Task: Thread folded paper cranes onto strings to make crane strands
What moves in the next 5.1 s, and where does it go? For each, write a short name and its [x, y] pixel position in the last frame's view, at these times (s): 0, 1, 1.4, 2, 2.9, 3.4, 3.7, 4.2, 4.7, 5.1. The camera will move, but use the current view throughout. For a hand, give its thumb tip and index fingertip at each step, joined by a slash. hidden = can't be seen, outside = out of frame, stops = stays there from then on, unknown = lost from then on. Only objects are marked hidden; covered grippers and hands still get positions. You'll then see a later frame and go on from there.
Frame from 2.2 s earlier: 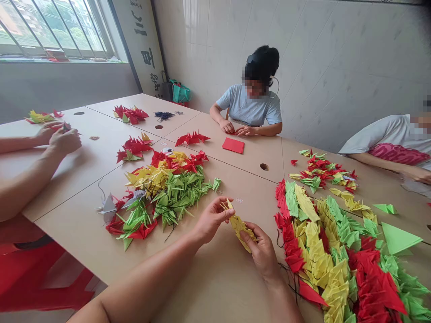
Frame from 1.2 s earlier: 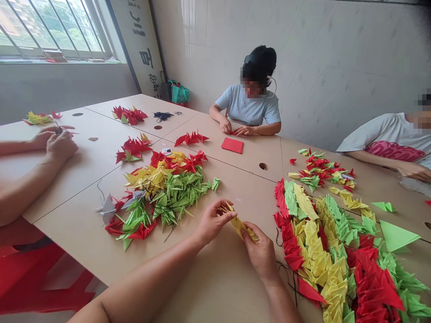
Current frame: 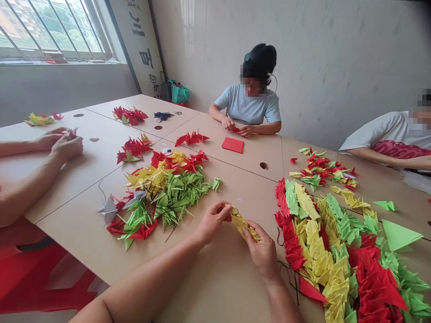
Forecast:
stack of yellow folded paper cranes: [242, 224] [241, 227] [237, 224] [247, 235] [255, 259] [249, 251] [246, 248] [245, 248] [250, 259] [261, 275]
left hand: [233, 205]/[234, 210] [240, 213]/[244, 210] [235, 211]/[238, 215] [243, 223]/[248, 222] [236, 247]/[256, 246] [236, 247]/[253, 241] [236, 246]/[253, 240] [234, 246]/[250, 242] [248, 248]/[252, 232] [247, 234]/[256, 231]
right hand: [245, 229]/[243, 222] [243, 228]/[238, 223] [243, 224]/[240, 216] [250, 236]/[247, 227] [255, 268]/[265, 242] [248, 261]/[255, 245] [248, 258]/[251, 251] [247, 258]/[249, 245] [250, 252]/[246, 257] [258, 251]/[249, 260]

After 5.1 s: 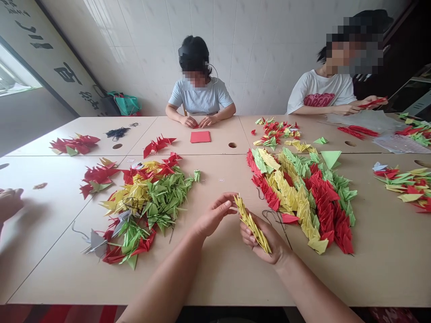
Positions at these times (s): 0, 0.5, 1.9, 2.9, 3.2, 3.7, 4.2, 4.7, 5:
left hand: [232, 202]/[239, 197] [236, 206]/[239, 208] [248, 231]/[245, 197] [260, 241]/[252, 206] [262, 248]/[246, 197] [240, 222]/[243, 213] [248, 234]/[251, 220] [255, 248]/[256, 231] [259, 254]/[260, 236]
right hand: [244, 210]/[241, 220] [240, 216]/[239, 225] [242, 211]/[241, 219] [245, 207]/[245, 222] [245, 208]/[247, 222] [248, 214]/[244, 219] [248, 214]/[249, 224] stops

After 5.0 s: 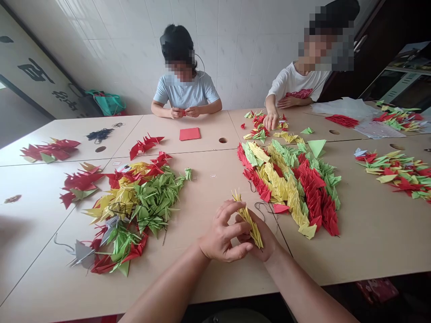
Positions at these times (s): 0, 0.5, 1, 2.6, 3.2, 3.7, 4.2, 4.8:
stack of yellow folded paper cranes: [250, 223] [250, 220] [248, 218] [336, 152] [323, 146] stops
left hand: [251, 247]/[252, 229] [259, 260]/[258, 240] [249, 243]/[253, 224] [224, 198]/[225, 200] unknown
right hand: [241, 205]/[243, 216] [241, 205]/[241, 215] [245, 202]/[240, 213] [337, 147]/[334, 155] [329, 133]/[327, 140] [337, 209]/[338, 186] [298, 213]/[309, 190] [313, 207]/[316, 187]

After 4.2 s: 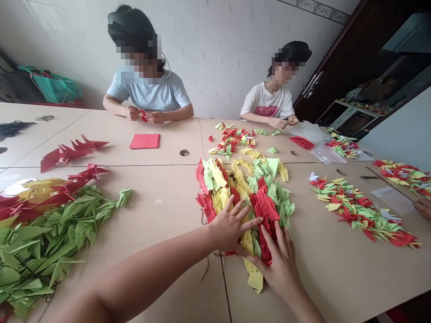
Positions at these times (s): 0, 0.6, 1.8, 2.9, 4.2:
pile of red, green and yellow folded paper cranes: [264, 211] [268, 204] [272, 204] [274, 201] [273, 190]
left hand: [255, 258]/[263, 218] [270, 227]/[269, 198] [223, 210]/[240, 206] [223, 198]/[231, 196] [250, 194]/[265, 184]
right hand: [252, 252]/[264, 225] [268, 243]/[272, 221] [257, 241]/[255, 220] [263, 246]/[261, 224] [266, 224]/[268, 205]

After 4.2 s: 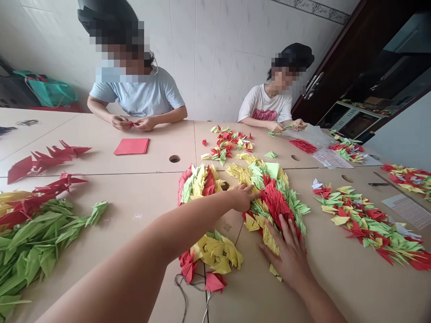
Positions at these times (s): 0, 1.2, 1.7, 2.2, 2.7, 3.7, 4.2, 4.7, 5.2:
pile of red, green and yellow folded paper cranes: [271, 202] [266, 168] [268, 167] [266, 160] [261, 158] stops
right hand: [263, 243]/[265, 221] [255, 188]/[259, 176] [256, 186]/[259, 174] [256, 176]/[261, 167] [257, 171]/[261, 162] [214, 178]/[211, 171] [235, 170]/[229, 166] [230, 176]/[223, 168] [238, 174]/[234, 171]

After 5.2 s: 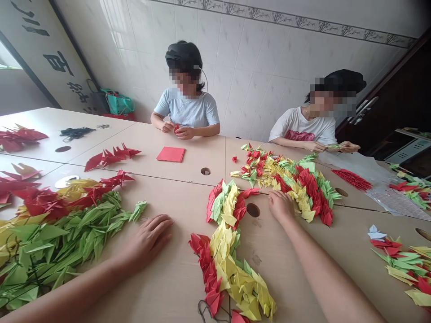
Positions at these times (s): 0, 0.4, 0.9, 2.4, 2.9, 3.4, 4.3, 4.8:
small bunch of mixed-color folded paper cranes: hidden hidden hidden [236, 176] [230, 173] [242, 160] [218, 199] [244, 227]
right hand: [270, 197]/[265, 193] [259, 178]/[263, 171] [239, 172]/[245, 168] [235, 160]/[238, 164] [221, 173]/[224, 171] [236, 156]/[238, 155] [211, 192]/[208, 180] [240, 223]/[241, 208]

